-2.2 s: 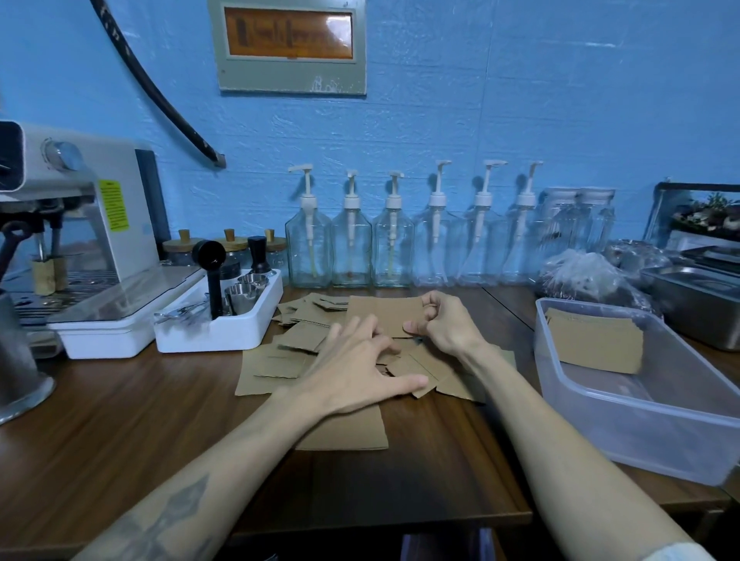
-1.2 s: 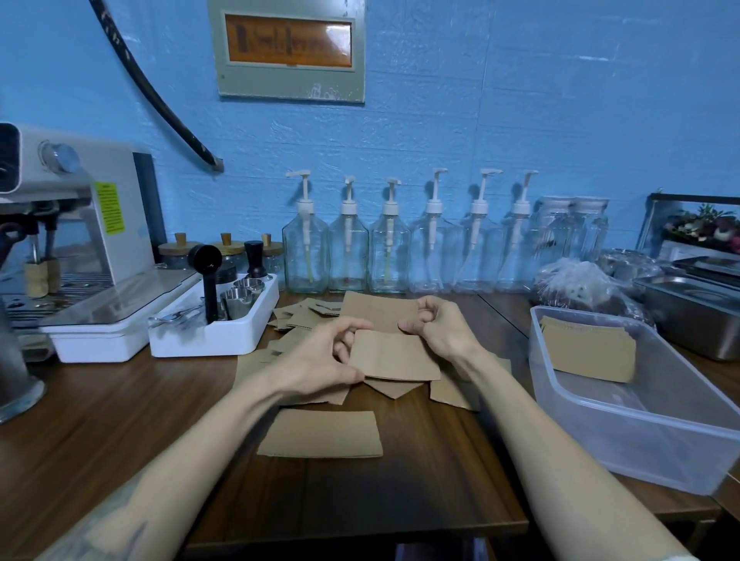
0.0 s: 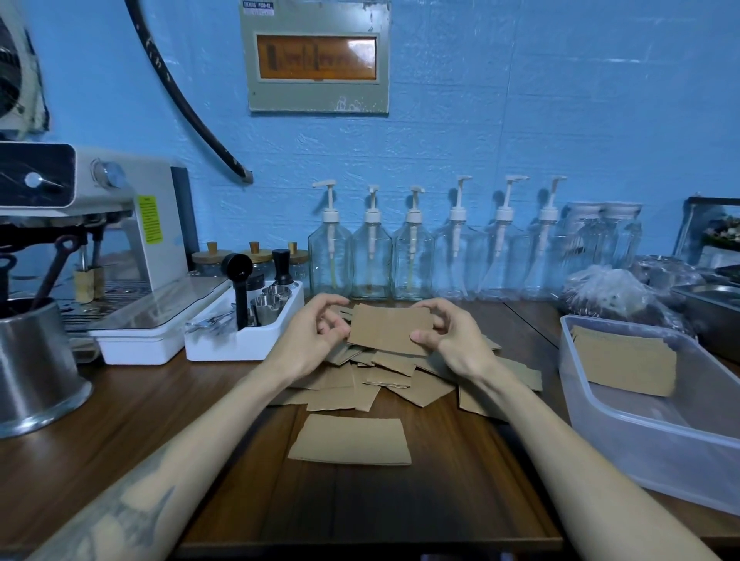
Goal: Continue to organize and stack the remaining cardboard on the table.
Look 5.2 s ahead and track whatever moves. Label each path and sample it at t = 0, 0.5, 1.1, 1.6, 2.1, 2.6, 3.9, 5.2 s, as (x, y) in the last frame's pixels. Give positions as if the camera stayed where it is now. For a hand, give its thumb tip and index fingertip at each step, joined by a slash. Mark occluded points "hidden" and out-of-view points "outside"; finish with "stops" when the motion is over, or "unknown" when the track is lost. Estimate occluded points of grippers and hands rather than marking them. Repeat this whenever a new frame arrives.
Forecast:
stack of brown cardboard pieces: (390, 329) (389, 335) (388, 338) (401, 334) (381, 339) (377, 344) (401, 329) (401, 329)
brown cardboard piece: (350, 441) (354, 441) (359, 431) (366, 332) (378, 339) (377, 343) hidden hidden
brown cardboard piece: hidden hidden hidden hidden hidden hidden (336, 326) (317, 289)
left hand: (347, 325)/(350, 302) (364, 464)/(372, 419) (362, 472)/(376, 404) (358, 334)/(354, 312) (370, 334)/(357, 295) (371, 337)/(374, 315) (360, 321)/(344, 311) (285, 289)/(285, 289)
right hand: (413, 336)/(412, 312) (413, 342)/(411, 318) (413, 344)/(409, 321) (417, 343)/(409, 317) (421, 350)/(397, 303) (396, 343)/(387, 320) (425, 332)/(420, 314) (427, 333)/(422, 313)

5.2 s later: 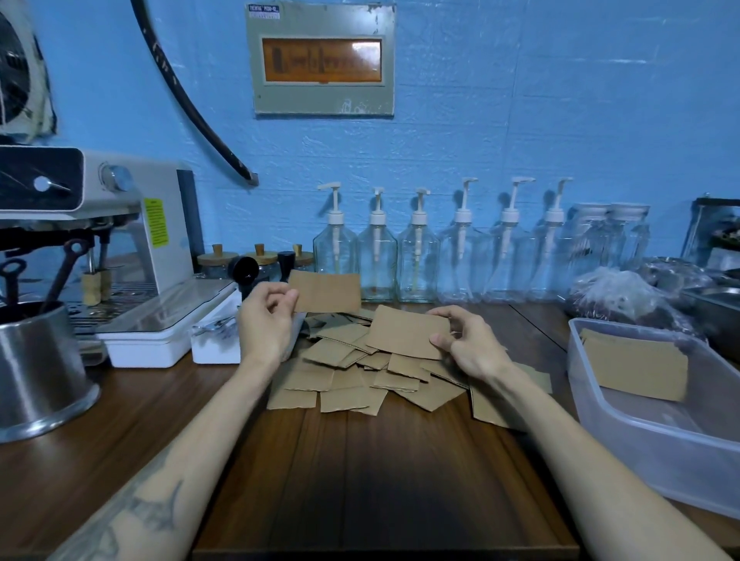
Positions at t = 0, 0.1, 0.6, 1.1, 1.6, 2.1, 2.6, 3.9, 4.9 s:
stack of brown cardboard pieces: (407, 332) (408, 332) (396, 337) (389, 337) (409, 333) (417, 329) (416, 324) (389, 336) (400, 324)
brown cardboard piece: (324, 291) (336, 296) (380, 335) (389, 337) hidden hidden hidden hidden hidden
brown cardboard piece: (349, 335) (349, 335) (350, 335) (350, 334) (351, 334) (357, 337) (351, 325) (383, 336) hidden
left hand: (292, 292)/(292, 291) (299, 296)/(299, 294) (359, 337)/(349, 317) (366, 340)/(367, 308) (339, 335)/(337, 321) (361, 345)/(342, 317) (332, 321)/(316, 295) (366, 339)/(363, 297) (347, 321)/(348, 307)
right hand: (434, 336)/(428, 316) (435, 337)/(429, 315) (425, 324)/(409, 314) (411, 338)/(405, 317) (434, 336)/(429, 318) (441, 331)/(437, 313) (441, 329)/(438, 310) (424, 339)/(411, 312) (423, 331)/(419, 307)

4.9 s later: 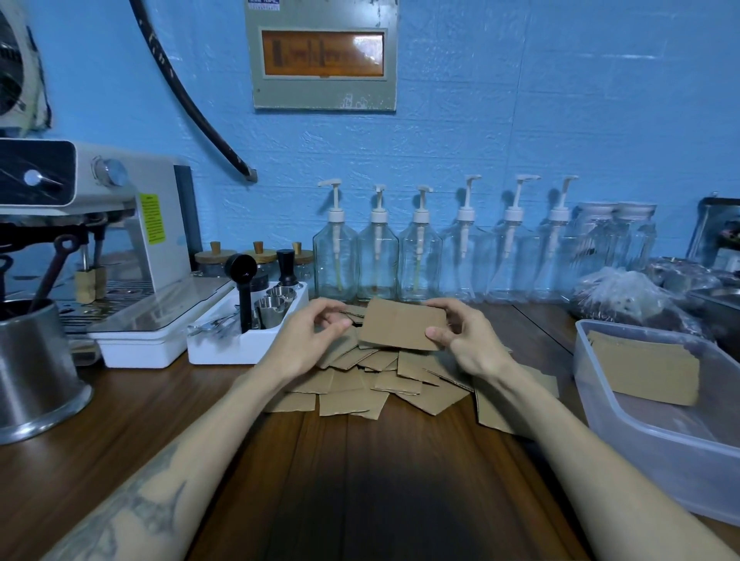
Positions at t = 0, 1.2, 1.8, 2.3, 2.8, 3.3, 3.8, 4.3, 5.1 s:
stack of brown cardboard pieces: (402, 325) (406, 331) (404, 331) (407, 336) (389, 337) (388, 340) (417, 317) (420, 316) (407, 327)
brown cardboard piece: (336, 345) (319, 296) (328, 318) (373, 318) (387, 337) (388, 340) hidden hidden hidden
brown cardboard piece: hidden hidden hidden hidden hidden hidden (370, 341) (370, 340) (323, 302)
left hand: (348, 321)/(348, 307) (313, 294)/(292, 270) (336, 294)/(313, 264) (364, 337)/(366, 295) (375, 345)/(370, 295) (378, 342)/(370, 311) (346, 339)/(338, 326) (363, 355)/(355, 324) (309, 283)/(284, 267)
right hand: (426, 332)/(421, 307) (427, 336)/(424, 313) (424, 335)/(421, 311) (427, 336)/(420, 311) (430, 352)/(412, 306) (410, 343)/(401, 314) (441, 325)/(438, 301) (444, 324)/(444, 299) (429, 333)/(426, 306)

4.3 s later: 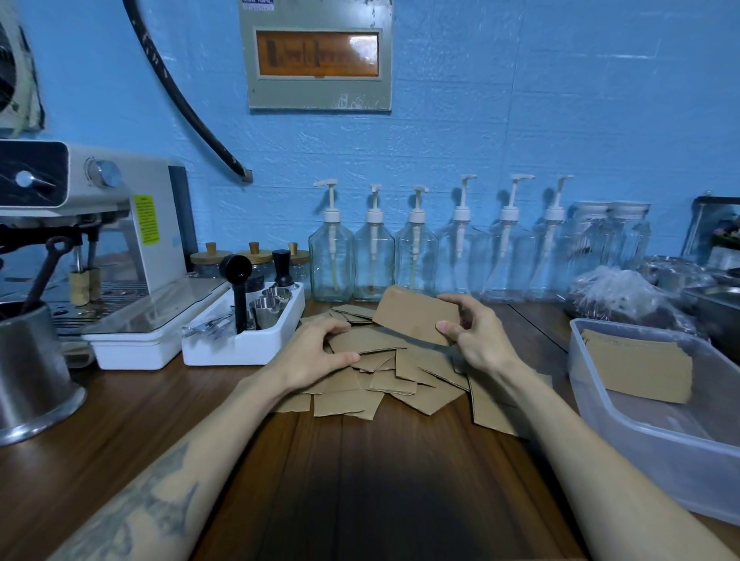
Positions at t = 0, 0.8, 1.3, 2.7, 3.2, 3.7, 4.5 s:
stack of brown cardboard pieces: (415, 316) (402, 326) (396, 333) (405, 327) (405, 326) (415, 312) (390, 341)
brown cardboard piece: (365, 340) (318, 302) (355, 343) hidden hidden hidden hidden
brown cardboard piece: hidden hidden hidden (331, 355) (334, 351) (334, 331) (347, 310)
left hand: (358, 355)/(350, 324) (303, 284)/(278, 267) (350, 347)/(351, 311) (354, 352)/(337, 327) (345, 360)/(333, 330) (329, 334)/(317, 313) (342, 297)/(322, 271)
right hand: (439, 323)/(439, 299) (424, 332)/(421, 306) (423, 336)/(410, 308) (428, 335)/(424, 305) (429, 332)/(425, 304) (438, 324)/(439, 295) (413, 343)/(402, 311)

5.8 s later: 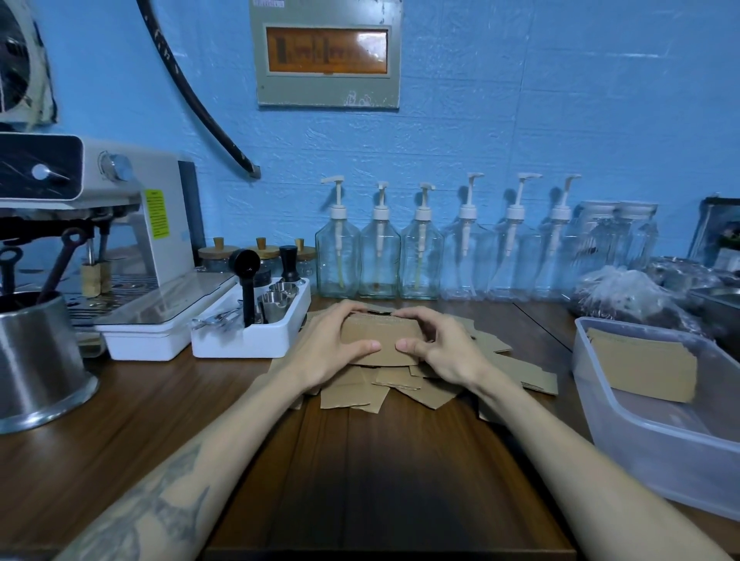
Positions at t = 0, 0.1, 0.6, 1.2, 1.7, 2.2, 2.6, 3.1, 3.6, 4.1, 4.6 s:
stack of brown cardboard pieces: (382, 340) (380, 337) (394, 340) (394, 340) (394, 340) (378, 348) (378, 346) (397, 338) stops
brown cardboard piece: hidden hidden (308, 363) (305, 351) (352, 344) (375, 349) (377, 346) hidden hidden hidden hidden
brown cardboard piece: (347, 387) (347, 387) (347, 387) (347, 387) (347, 387) (347, 387) (347, 387) (343, 385) (337, 378) (340, 346) (355, 343)
left hand: (380, 339)/(369, 305) (363, 332)/(350, 300) (327, 365)/(296, 351) (299, 366)/(291, 324) (341, 346)/(335, 334) (366, 339)/(351, 296) (360, 346)/(349, 304) (352, 373)/(343, 342) (328, 344)/(324, 344) (350, 330)/(341, 274) (337, 339)/(340, 321)
right hand: (395, 343)/(392, 313) (400, 341)/(397, 312) (411, 342)/(411, 314) (416, 341)/(415, 314) (413, 344)/(409, 313) (399, 356)/(390, 313) (391, 351)/(390, 313) (413, 343)/(413, 311) stops

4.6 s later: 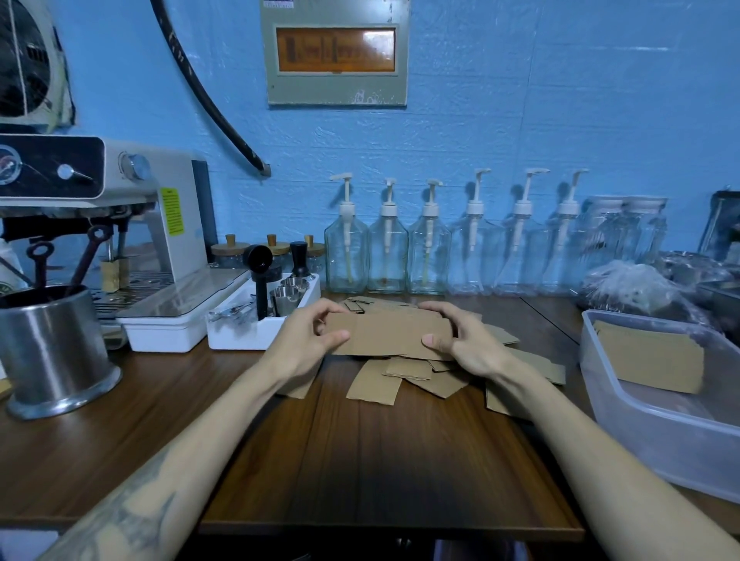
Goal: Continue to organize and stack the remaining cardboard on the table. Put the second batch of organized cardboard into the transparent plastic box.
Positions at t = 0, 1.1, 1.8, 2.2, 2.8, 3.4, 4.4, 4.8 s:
stack of brown cardboard pieces: (407, 334) (387, 340) (404, 333) (406, 332) (407, 334) (391, 337) (388, 339) (385, 342)
brown cardboard piece: (365, 334) (387, 340) hidden hidden hidden hidden hidden hidden
brown cardboard piece: (297, 381) (297, 381) (294, 378) (324, 371) (348, 335) (389, 333) hidden hidden
left hand: (348, 331)/(351, 313) (373, 342)/(350, 299) (327, 346)/(288, 338) (346, 379)/(328, 355) (352, 340)/(348, 325) (391, 333)/(384, 291) (385, 349)/(374, 300) (387, 352)/(375, 302)
right hand: (424, 340)/(418, 308) (398, 346)/(398, 301) (418, 339)/(416, 305) (419, 339)/(416, 305) (420, 341)/(414, 306) (399, 343)/(398, 298) (396, 341)/(395, 302) (388, 343)/(392, 312)

